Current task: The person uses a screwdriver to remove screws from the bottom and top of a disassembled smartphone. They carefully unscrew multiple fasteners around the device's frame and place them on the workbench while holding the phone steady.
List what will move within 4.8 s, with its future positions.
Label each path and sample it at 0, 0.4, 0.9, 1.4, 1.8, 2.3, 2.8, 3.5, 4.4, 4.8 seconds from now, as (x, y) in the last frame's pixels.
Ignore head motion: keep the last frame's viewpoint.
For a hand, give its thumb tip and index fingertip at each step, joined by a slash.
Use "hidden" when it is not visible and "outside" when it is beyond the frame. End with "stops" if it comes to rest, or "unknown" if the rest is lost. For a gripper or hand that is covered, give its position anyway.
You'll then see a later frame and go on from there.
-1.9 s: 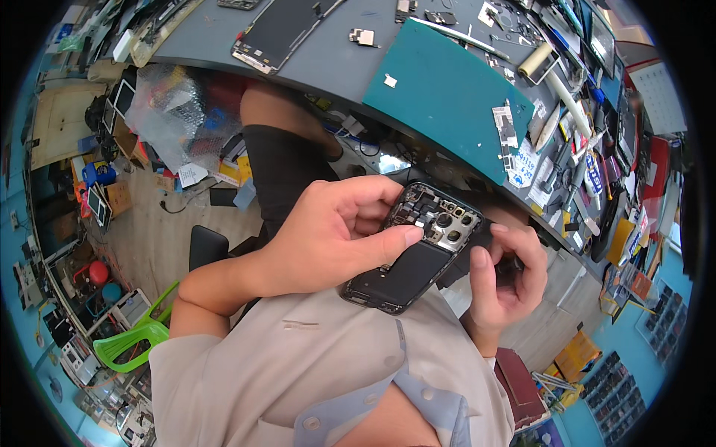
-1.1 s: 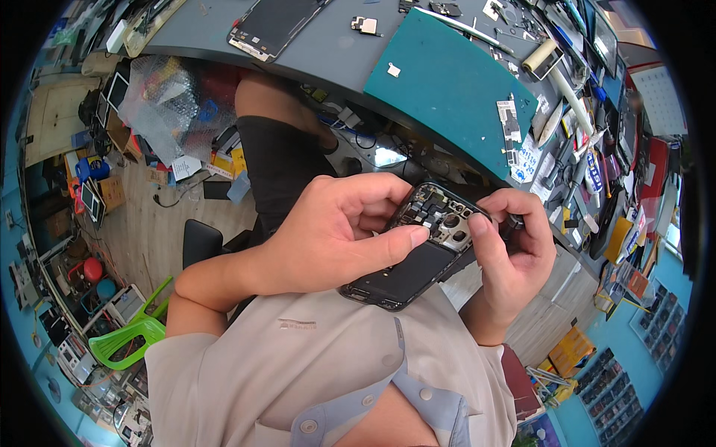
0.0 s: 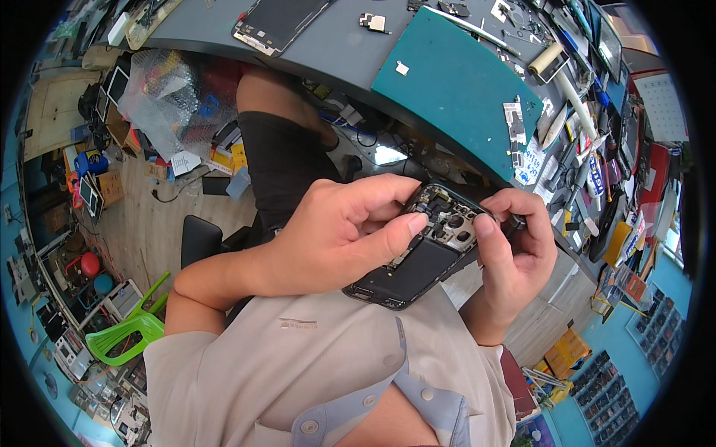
opened smartphone body: (420, 247) (420, 248) (421, 249) (420, 251) (419, 250) (417, 250) (415, 249) (414, 250) (416, 248) (398, 237)
dark precision screwdriver: (512, 228) (499, 230) (494, 221) (490, 220) (489, 221) (502, 230) (504, 226) (507, 234) (501, 234) (532, 218)
left hand: (414, 223)/(429, 199) (409, 228)/(426, 190) (406, 227)/(428, 186) (408, 235)/(427, 200) (409, 230)/(425, 201) (410, 228)/(422, 204) (407, 224)/(420, 202) (422, 215)/(420, 208) (422, 217)/(417, 207) (404, 189)/(401, 186)
right hand: (475, 217)/(491, 205) (437, 241)/(480, 193) (431, 234)/(470, 192) (431, 233)/(468, 206) (433, 231)/(469, 204) (451, 239)/(485, 200) (468, 224)/(478, 207) (469, 224)/(481, 208) (460, 222)/(479, 213) (492, 195)/(506, 179)

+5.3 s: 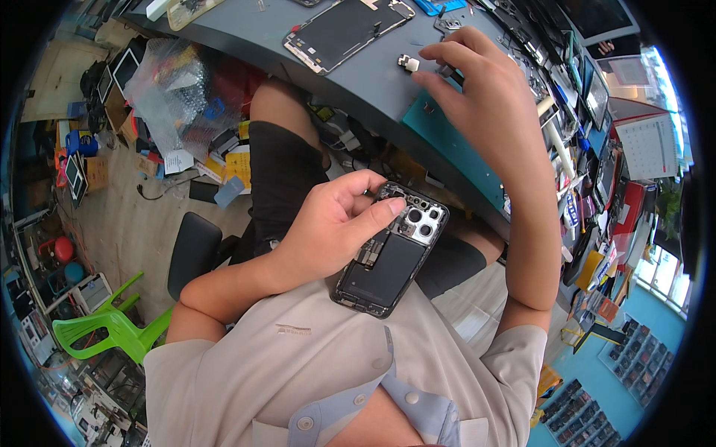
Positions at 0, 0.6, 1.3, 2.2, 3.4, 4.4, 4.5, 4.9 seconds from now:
opened smartphone body: (390, 250) (388, 248) (405, 247) (399, 249) stops
dark precision screwdriver: (453, 74) (468, 72) (544, 159) (442, 253) (436, 273) (439, 276) (445, 274) (522, 267)
small black and silver phone module: (408, 64) (424, 59) (514, 107) (419, 200) (418, 207) (423, 209) (423, 209) (417, 208)
left hand: (396, 206)/(400, 204) (390, 217)/(397, 200) (412, 214)/(419, 200) (409, 209)/(425, 208) (409, 216)/(418, 215) (408, 218)/(415, 215) (410, 217)/(416, 214) (407, 216)/(408, 215)
right hand: (423, 74)/(428, 53) (427, 74)/(435, 58) (533, 107)/(501, 109) (432, 222)/(444, 201) (429, 238)/(439, 208) (432, 234)/(441, 214) (432, 232)/(444, 214) (476, 234)/(501, 216)

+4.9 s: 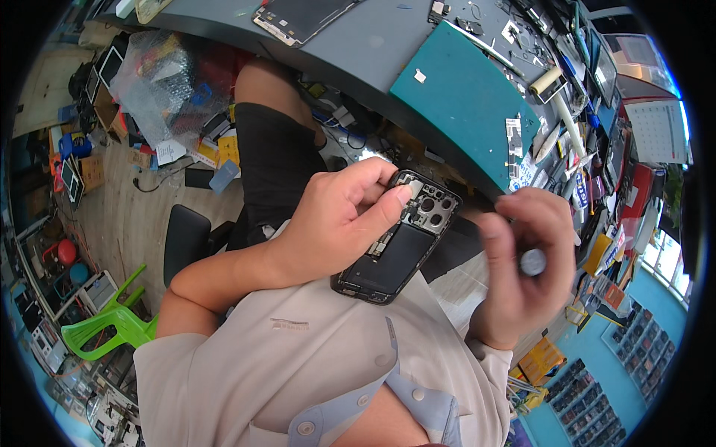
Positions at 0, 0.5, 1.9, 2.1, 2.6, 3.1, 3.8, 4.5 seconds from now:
opened smartphone body: (395, 238) (399, 237) (402, 197) (400, 194) (415, 192) (420, 193) (419, 192) (421, 173)
dark precision screwdriver: (529, 257) (584, 219) (564, 198) (564, 198) (564, 198) hidden hidden hidden
small black and silver phone module: (412, 189) (412, 185) (406, 127) (405, 124) (423, 125) (431, 133) (435, 145) (426, 147)
dark precision screwdriver: hidden hidden (593, 175) (593, 175) (593, 157) (590, 130) (515, 46) (521, 100)
left hand: (401, 198)/(402, 196) (405, 192)/(408, 188) (404, 126)/(410, 134) (401, 123)/(408, 131) (418, 127)/(426, 134) (423, 136)/(428, 147) (429, 151)/(424, 158) (409, 151)/(416, 136)
right hand: (478, 219)/(507, 200) (586, 208)/(595, 181) (601, 199)/(605, 190) (598, 188)/(601, 180) (595, 167)/(601, 172) (598, 123)/(605, 97) (502, 36)/(533, 38) (512, 90)/(539, 85)

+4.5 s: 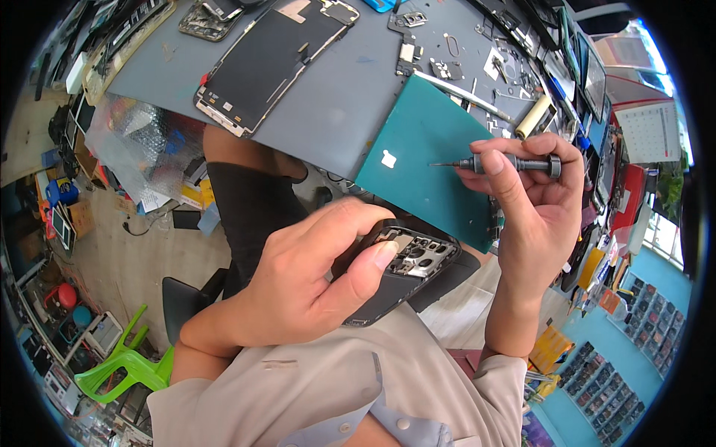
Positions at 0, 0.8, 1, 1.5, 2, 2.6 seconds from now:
opened smartphone body: (394, 272) (396, 256) (391, 255) (396, 252) (391, 247) (389, 247)
small black and silver phone module: (398, 241) (405, 232) (398, 230) (410, 227) (399, 219) hidden
left hand: (380, 250)/(387, 228) (390, 237)/(396, 222) (381, 235)/(388, 220) (397, 232)/(401, 218) (382, 226)/(383, 211) (388, 240)/(389, 223)

